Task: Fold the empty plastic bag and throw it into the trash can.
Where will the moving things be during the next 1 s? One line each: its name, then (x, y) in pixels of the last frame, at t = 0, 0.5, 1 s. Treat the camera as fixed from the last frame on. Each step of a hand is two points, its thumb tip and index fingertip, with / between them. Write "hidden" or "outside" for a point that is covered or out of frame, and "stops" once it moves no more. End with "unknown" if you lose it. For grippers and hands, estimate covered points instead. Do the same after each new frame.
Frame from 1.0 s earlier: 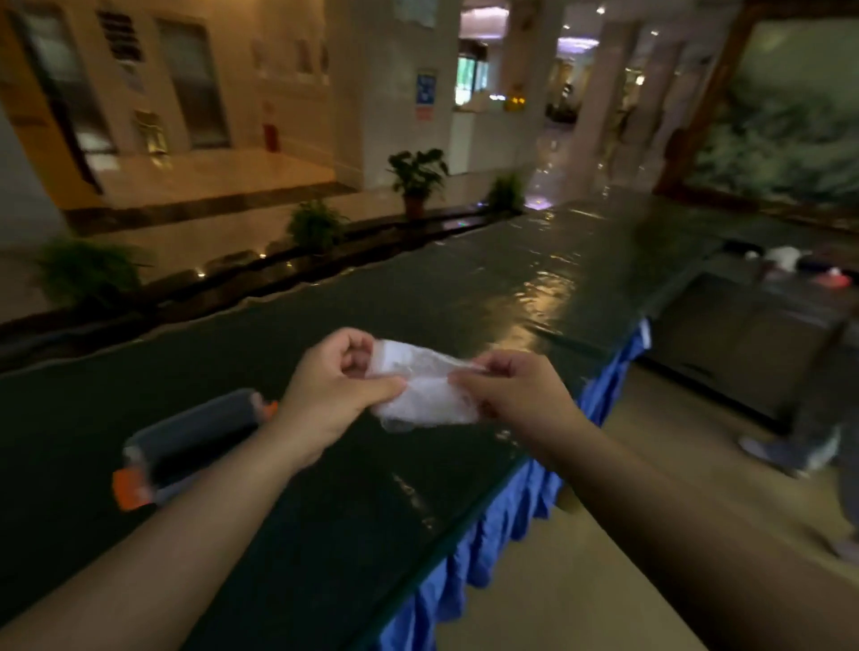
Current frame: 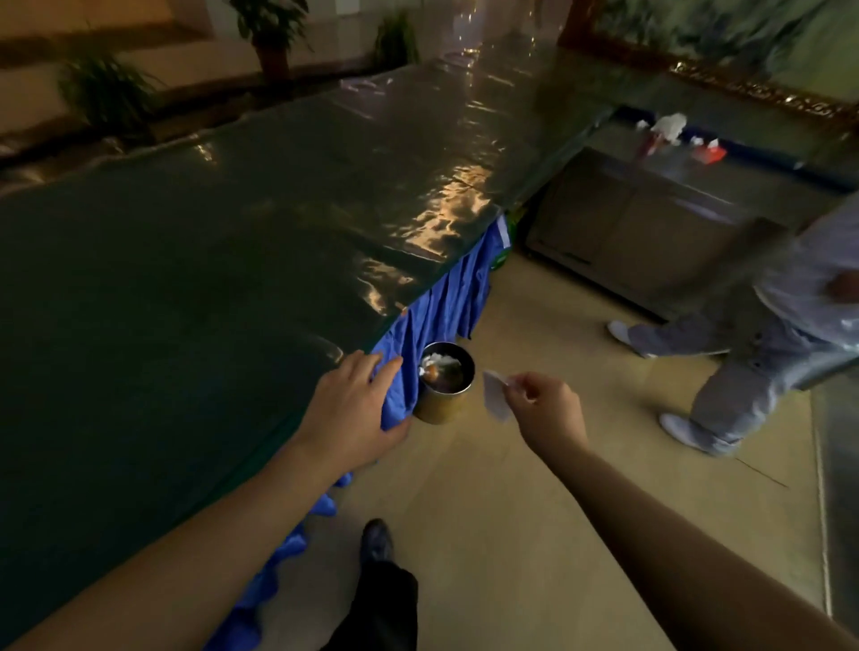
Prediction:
small white translucent plastic bag: (497, 395) (480, 363) (445, 364)
left hand: (413, 421)/(396, 357) (435, 368)/(423, 336) (453, 390)/(443, 372)
right hand: (509, 385)/(503, 390) (482, 362)/(487, 367) (446, 365)/(447, 363)

